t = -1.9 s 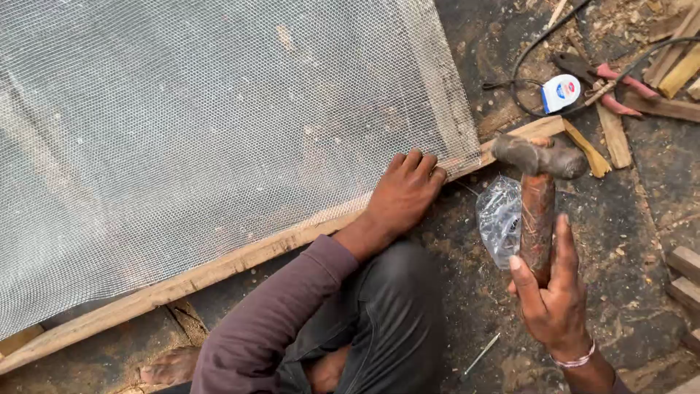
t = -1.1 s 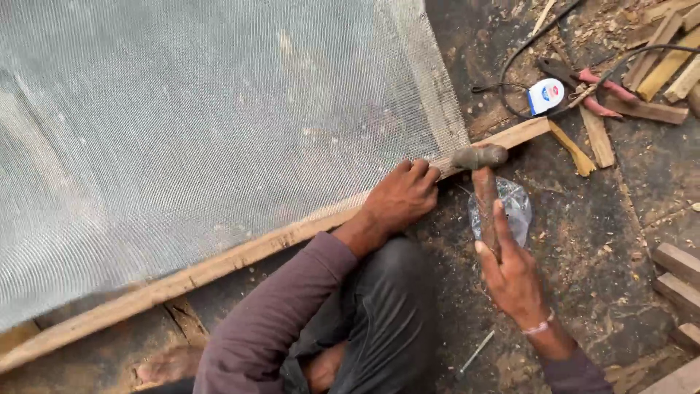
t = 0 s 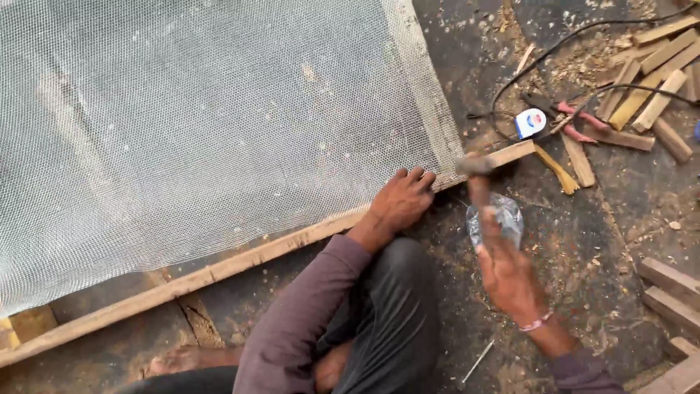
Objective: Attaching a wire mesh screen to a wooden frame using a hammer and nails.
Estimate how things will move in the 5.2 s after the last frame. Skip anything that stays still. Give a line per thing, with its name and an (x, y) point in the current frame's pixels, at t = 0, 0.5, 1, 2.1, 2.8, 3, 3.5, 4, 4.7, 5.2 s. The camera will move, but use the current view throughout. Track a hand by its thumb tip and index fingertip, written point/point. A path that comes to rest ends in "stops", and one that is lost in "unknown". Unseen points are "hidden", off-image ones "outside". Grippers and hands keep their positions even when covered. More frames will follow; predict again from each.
hammer with wooden handle: (481, 199) (489, 218) (447, 278) stops
small metal nail: hidden hidden hidden hidden hidden hidden (498, 225) (422, 172) hidden hidden
left hand: (425, 200)/(423, 196) (411, 200)/(426, 178) (376, 200)/(386, 183) (382, 210)/(389, 199) (382, 207)/(383, 197) (383, 211)/(382, 200) (381, 208)/(383, 199) (378, 209)/(380, 200) stops
right hand: (479, 252)/(493, 212) (477, 260)/(500, 225) (481, 285)/(481, 277) (493, 237)/(496, 232) (491, 235)/(498, 234) (497, 239)/(499, 232) (500, 223)/(500, 218) (426, 172)/(425, 169) (414, 164)/(409, 170) (411, 167)/(407, 173)

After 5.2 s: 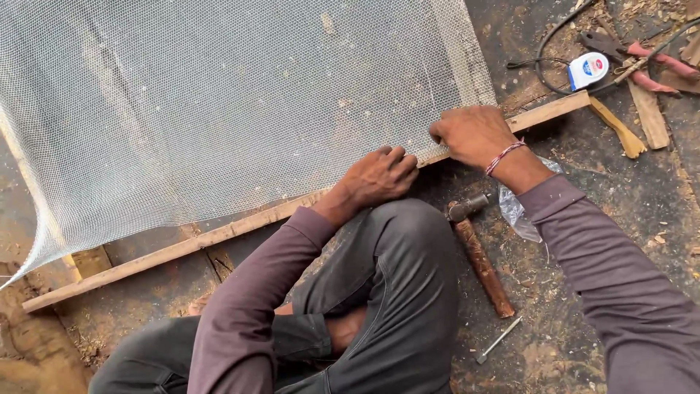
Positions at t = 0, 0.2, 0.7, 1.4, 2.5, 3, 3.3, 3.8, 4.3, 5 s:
small metal nail: hidden hidden (436, 140) (437, 137) (445, 145) (448, 144) (449, 143) (448, 146) stops
left hand: (402, 176)/(408, 166) (404, 176)/(408, 165) (429, 141)/(426, 136) (441, 141)/(431, 145) (441, 139)/(437, 134) (444, 143)/(441, 138) (443, 140)/(448, 125) (443, 151)/(446, 137) (437, 143)/(445, 140) (437, 149)/(441, 139)
right hand: (443, 132)/(440, 139) (435, 131)/(443, 140) (452, 137)/(450, 141) (457, 150)/(440, 136) (453, 147)/(454, 143) (460, 146)/(457, 144) (460, 146)/(459, 144) (457, 149)/(459, 145) stops

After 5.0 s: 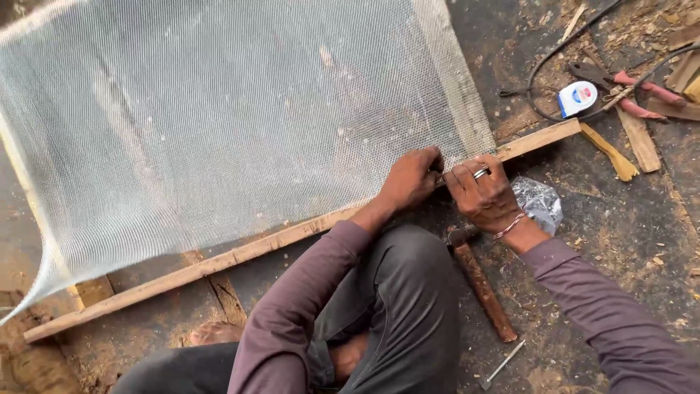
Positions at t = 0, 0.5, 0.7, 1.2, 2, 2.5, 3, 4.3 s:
hammer with wooden handle: (479, 285) (479, 285) (475, 264) (474, 220) (464, 207) (488, 215) (482, 222) (464, 200)
left hand: (434, 173)/(438, 164) (445, 175)/(447, 154) (444, 174)/(445, 154) (443, 177)/(442, 157) (439, 174)/(443, 152) (433, 178)/(440, 123) (435, 176)/(438, 122) (421, 151)/(413, 115)
right hand: (455, 178)/(453, 168) (465, 281)/(485, 250) (476, 280)/(492, 258) (490, 263)/(493, 233) (487, 249)/(493, 210) (497, 255)/(506, 225) (487, 252)/(497, 231) (485, 226)/(489, 204)

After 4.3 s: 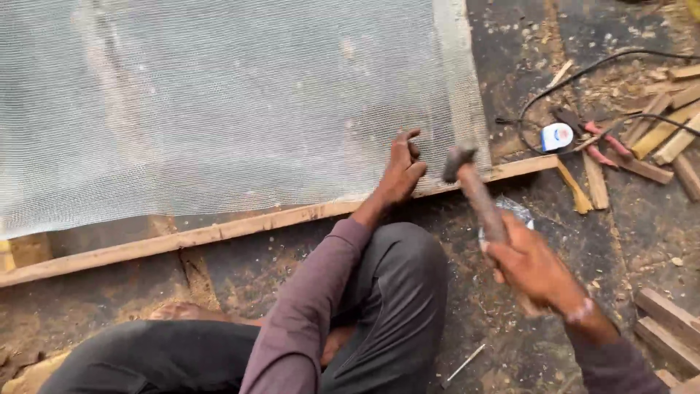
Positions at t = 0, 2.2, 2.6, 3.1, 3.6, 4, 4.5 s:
hammer with wooden handle: (483, 210) hidden (446, 223) stops
small metal nail: hidden hidden (517, 234) (481, 209) (439, 176) (453, 160) (413, 166)
left hand: (422, 165)/(417, 130) (351, 225)/(343, 239) (341, 219)/(353, 195) (373, 192)/(373, 182) (370, 192)/(362, 188) (372, 184)/(373, 178) (375, 194)/(369, 192)
right hand: (482, 241)/(484, 221) (497, 236)/(503, 232) (522, 233)/(526, 240) (485, 203)/(495, 203) (443, 179)/(442, 170) (454, 161)/(455, 155) (418, 166)/(418, 160)

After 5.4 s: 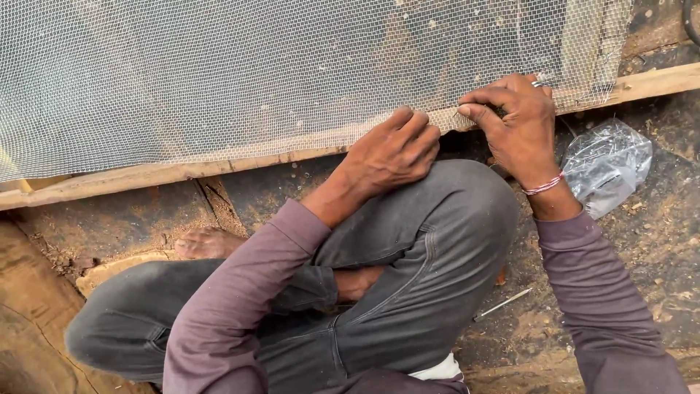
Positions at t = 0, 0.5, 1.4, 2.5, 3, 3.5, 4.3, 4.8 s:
hammer with wooden handle: (501, 274) (501, 274) (501, 274) (501, 274) (501, 274) (501, 274) (523, 195) (525, 168)
left hand: (429, 140)/(421, 134) (428, 142)/(424, 134) (454, 120)/(449, 102) (454, 107)/(451, 107) (455, 112)/(446, 115) (456, 112)/(453, 111) (463, 109)/(461, 104) (454, 114)/(458, 102)
right hand: (462, 110)/(467, 102) (459, 112)/(464, 109) (482, 114)/(471, 102) (473, 122)/(471, 114) (478, 128)/(471, 112) (480, 130)/(474, 111) (520, 207)/(532, 193) (517, 200)/(511, 177)

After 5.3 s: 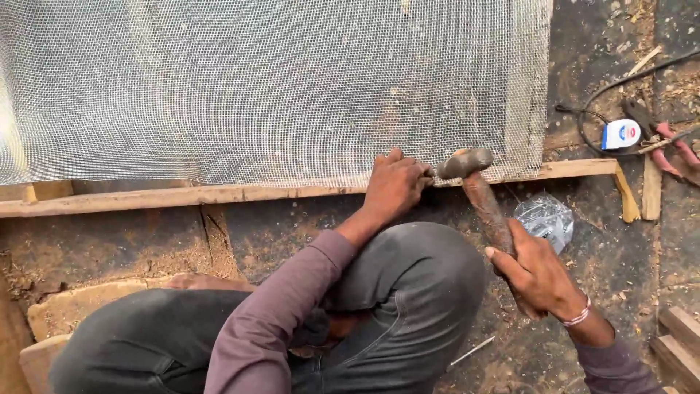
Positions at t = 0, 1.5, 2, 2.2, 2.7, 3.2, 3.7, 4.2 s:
hammer with wooden handle: (491, 219) (525, 222) (485, 228) (495, 224) (509, 220) (482, 221) (483, 247) (473, 264)
left hand: (430, 181)/(429, 173) (426, 188)/(421, 149) (421, 187)/(427, 153) (420, 183)/(425, 152) (421, 185)/(430, 150) (418, 192)/(428, 139) (312, 221)/(324, 168) (286, 234)/(293, 206)
right hand: (489, 252)/(501, 227) (498, 254)/(505, 234) (485, 255)/(501, 222) (482, 254)/(493, 232) (495, 244)/(490, 227) (462, 248)/(477, 217) (497, 262)/(513, 242) (479, 270)/(491, 252)

